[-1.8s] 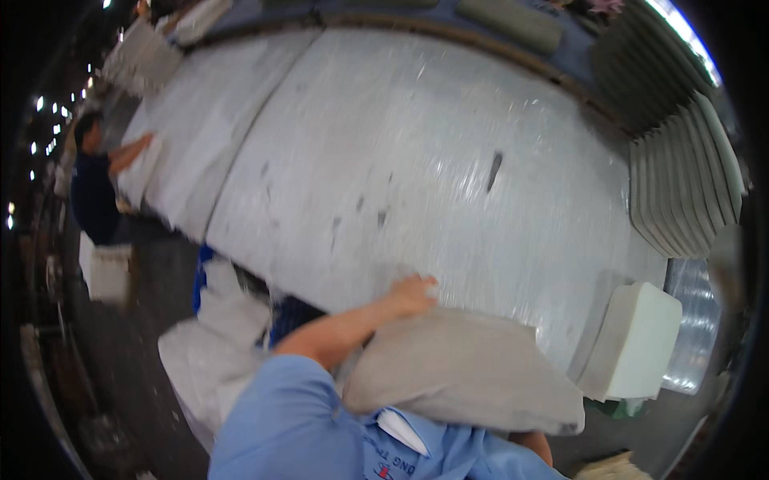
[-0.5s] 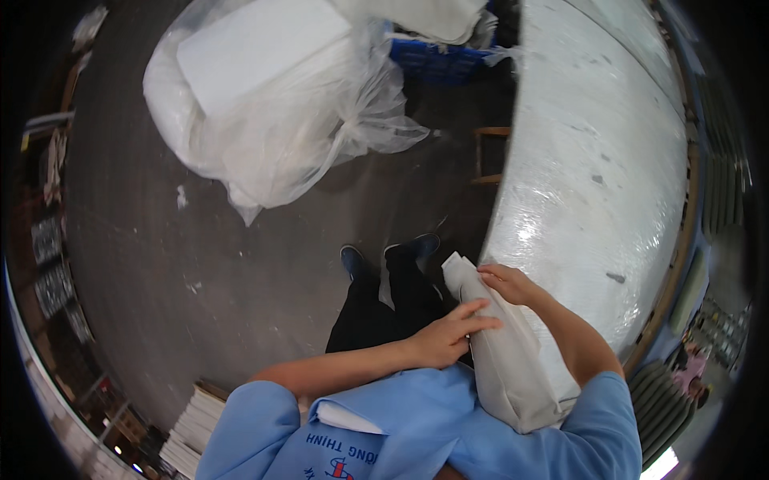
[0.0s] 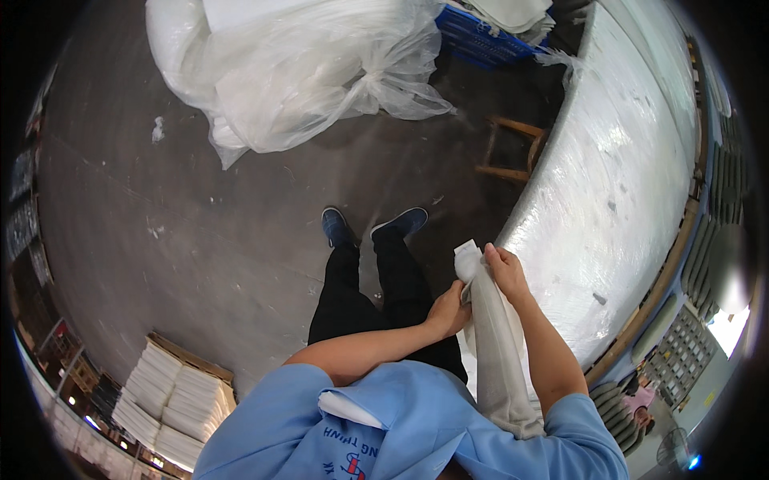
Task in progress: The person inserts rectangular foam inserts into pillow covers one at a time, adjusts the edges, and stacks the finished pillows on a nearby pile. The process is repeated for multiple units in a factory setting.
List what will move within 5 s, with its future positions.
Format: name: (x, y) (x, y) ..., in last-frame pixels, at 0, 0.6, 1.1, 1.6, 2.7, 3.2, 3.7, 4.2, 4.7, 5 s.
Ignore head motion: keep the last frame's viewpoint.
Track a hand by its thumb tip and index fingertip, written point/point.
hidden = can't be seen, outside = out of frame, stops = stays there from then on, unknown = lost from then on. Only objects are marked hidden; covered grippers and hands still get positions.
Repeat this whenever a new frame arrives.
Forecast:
beige fabric-covered cushion: (500, 348) (507, 333) (522, 332) (515, 332) (473, 356) (475, 357) (443, 361) (446, 363) (442, 356) (435, 353)
left hand: (474, 301)/(467, 283) (463, 279)/(463, 281) (456, 257)/(457, 257) (442, 247)/(447, 251) (439, 244)/(455, 252) (471, 254)/(468, 243) (471, 251)/(457, 247) stops
right hand: (487, 244)/(486, 262) (470, 230)/(482, 247) (467, 226)/(481, 245) (460, 234)/(478, 246) (452, 225)/(456, 231) (492, 278)/(499, 278) (498, 283)/(499, 289) (506, 293)/(507, 298) (509, 301)/(507, 306) (508, 300)/(506, 303)

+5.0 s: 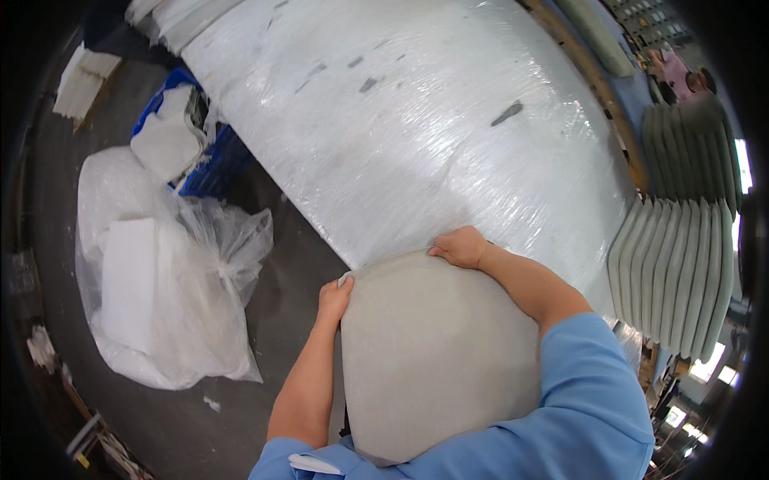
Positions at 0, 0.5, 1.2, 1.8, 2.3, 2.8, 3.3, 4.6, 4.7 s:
beige fabric-covered cushion: (435, 355) (463, 345) (475, 280) (464, 293) (447, 277) (441, 290) (419, 304) (353, 258) (352, 255)
left hand: (352, 276)/(351, 280) (330, 358)/(345, 343) (309, 159)/(344, 177) (458, 80)/(422, 108) (479, 336)/(528, 314) (437, 358)/(517, 344) (410, 359)/(481, 331) (400, 345)/(401, 335) (401, 341)/(401, 332)
right hand: (430, 252)/(442, 249) (569, 274)/(550, 286) (574, 316)/(553, 303) (511, 375)/(497, 348) (402, 287)/(399, 280) (389, 311)/(384, 290) (392, 323)/(387, 298) (376, 348)/(374, 321) (377, 344)/(375, 318)

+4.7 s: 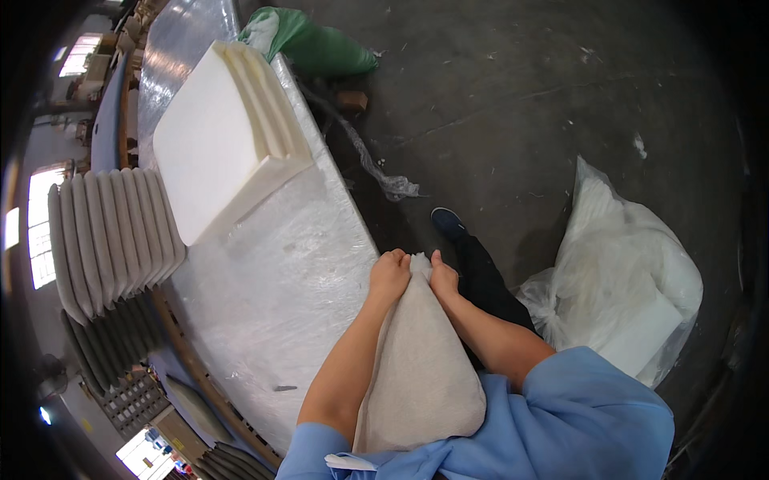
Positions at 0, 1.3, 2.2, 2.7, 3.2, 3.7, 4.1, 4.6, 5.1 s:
beige fabric-covered cushion: (418, 372) (434, 381) (438, 379) (455, 369) (406, 374) (435, 375) (439, 377) (385, 378) (401, 387)
left hand: (408, 255)/(405, 260) (442, 268)/(436, 271) (447, 257)/(437, 261) (445, 243)/(437, 252) (438, 273)/(422, 273) (438, 267)/(431, 271) (438, 271)/(428, 275) (428, 271)/(417, 280) (429, 272)/(423, 280)
right hand: (434, 247)/(428, 266) (453, 270)/(452, 290) (453, 271)/(447, 286) (460, 273)/(452, 292) (451, 275)/(445, 287) (447, 275)/(449, 282) (444, 277)/(444, 281) (440, 260)/(429, 274) (429, 275)/(430, 278)

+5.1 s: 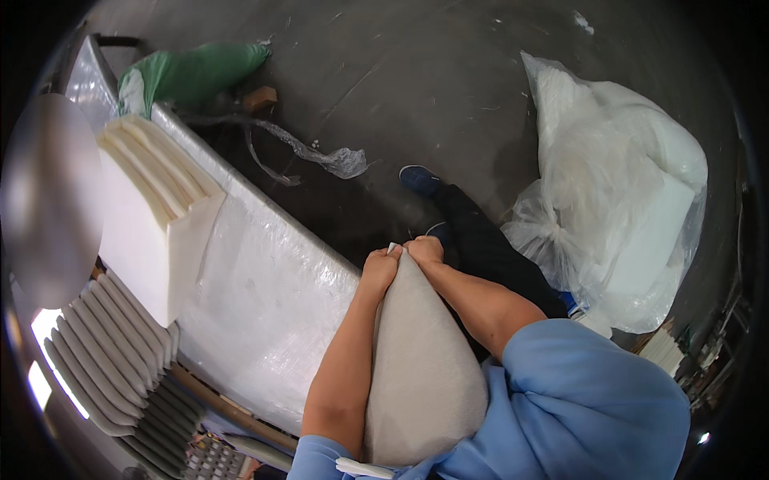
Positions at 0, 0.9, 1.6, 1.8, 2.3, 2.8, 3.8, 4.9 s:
beige fabric-covered cushion: (421, 372) (443, 343) (446, 328) (442, 325) (441, 338) (428, 344) (409, 390) (389, 419)
small white folded packet: (363, 469) (363, 469) (363, 469) (363, 469) (363, 469) (363, 469) (363, 469) outside
left hand: (399, 245)/(398, 253) (366, 319)/(358, 311) (345, 310)/(348, 308) (341, 307)/(345, 305) (337, 307)/(341, 307) (348, 321)/(349, 324) (379, 395)/(362, 370) (383, 429)/(361, 405)
right hand: (404, 243)/(407, 245) (385, 210)/(397, 214) (360, 285)/(356, 273) (347, 276)/(353, 270) (332, 280)/(340, 275) (339, 275)/(348, 267) (318, 321)/(312, 312) outside

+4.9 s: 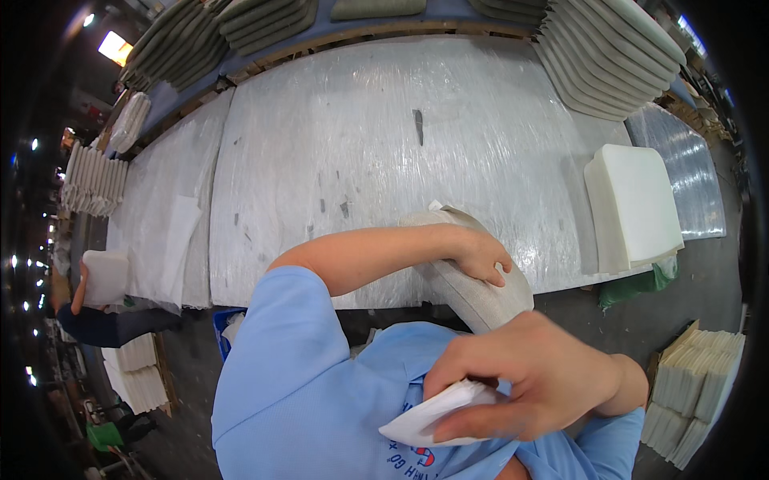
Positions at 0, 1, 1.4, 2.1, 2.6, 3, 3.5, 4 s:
beige fabric-covered cushion: (478, 276) (487, 285) (484, 290) (466, 294) (477, 302) (470, 310) (467, 315) (468, 318)
left hand: (499, 286)/(504, 269) (497, 283)/(500, 268) (485, 284)/(487, 272) (440, 230)/(437, 223) (420, 257)/(419, 248) (442, 241)/(439, 225) (448, 230)/(442, 228) (453, 232)/(440, 235)
right hand: (445, 435)/(436, 396) (443, 396)/(454, 384) (436, 386)/(442, 378) (564, 318)/(564, 321) (553, 301)/(550, 302) (520, 254)/(520, 244) (509, 262)/(509, 259) (523, 250)/(523, 259)

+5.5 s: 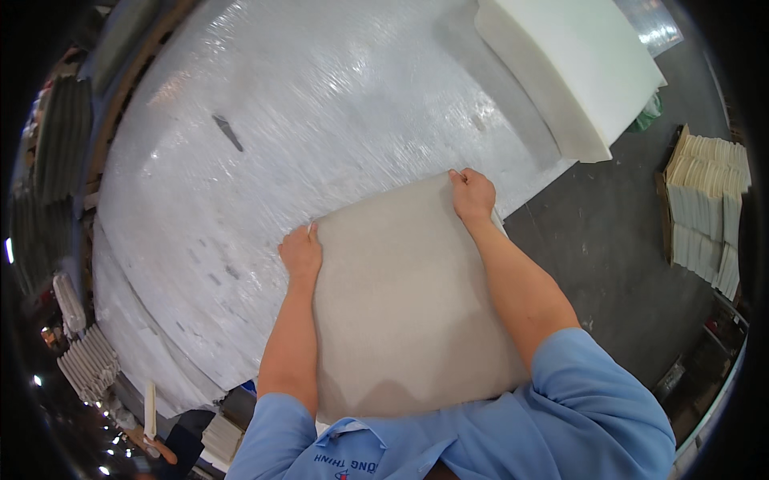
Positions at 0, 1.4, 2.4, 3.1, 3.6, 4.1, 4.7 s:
beige fabric-covered cushion: (406, 302) (408, 302) (408, 290) (383, 308) (407, 340) (417, 325) (435, 313)
left hand: (316, 223)/(310, 235) (324, 228)/(318, 220) (327, 199)/(325, 205) (235, 338)/(241, 302) (253, 374)/(281, 361) (344, 369)/(344, 352) (346, 305)/(350, 325)
right hand: (452, 170)/(458, 184) (454, 165)/(457, 177) (455, 161)/(459, 168) (501, 253)/(481, 256) (541, 269)/(521, 278) (525, 286)/(531, 255) (498, 227)/(516, 241)

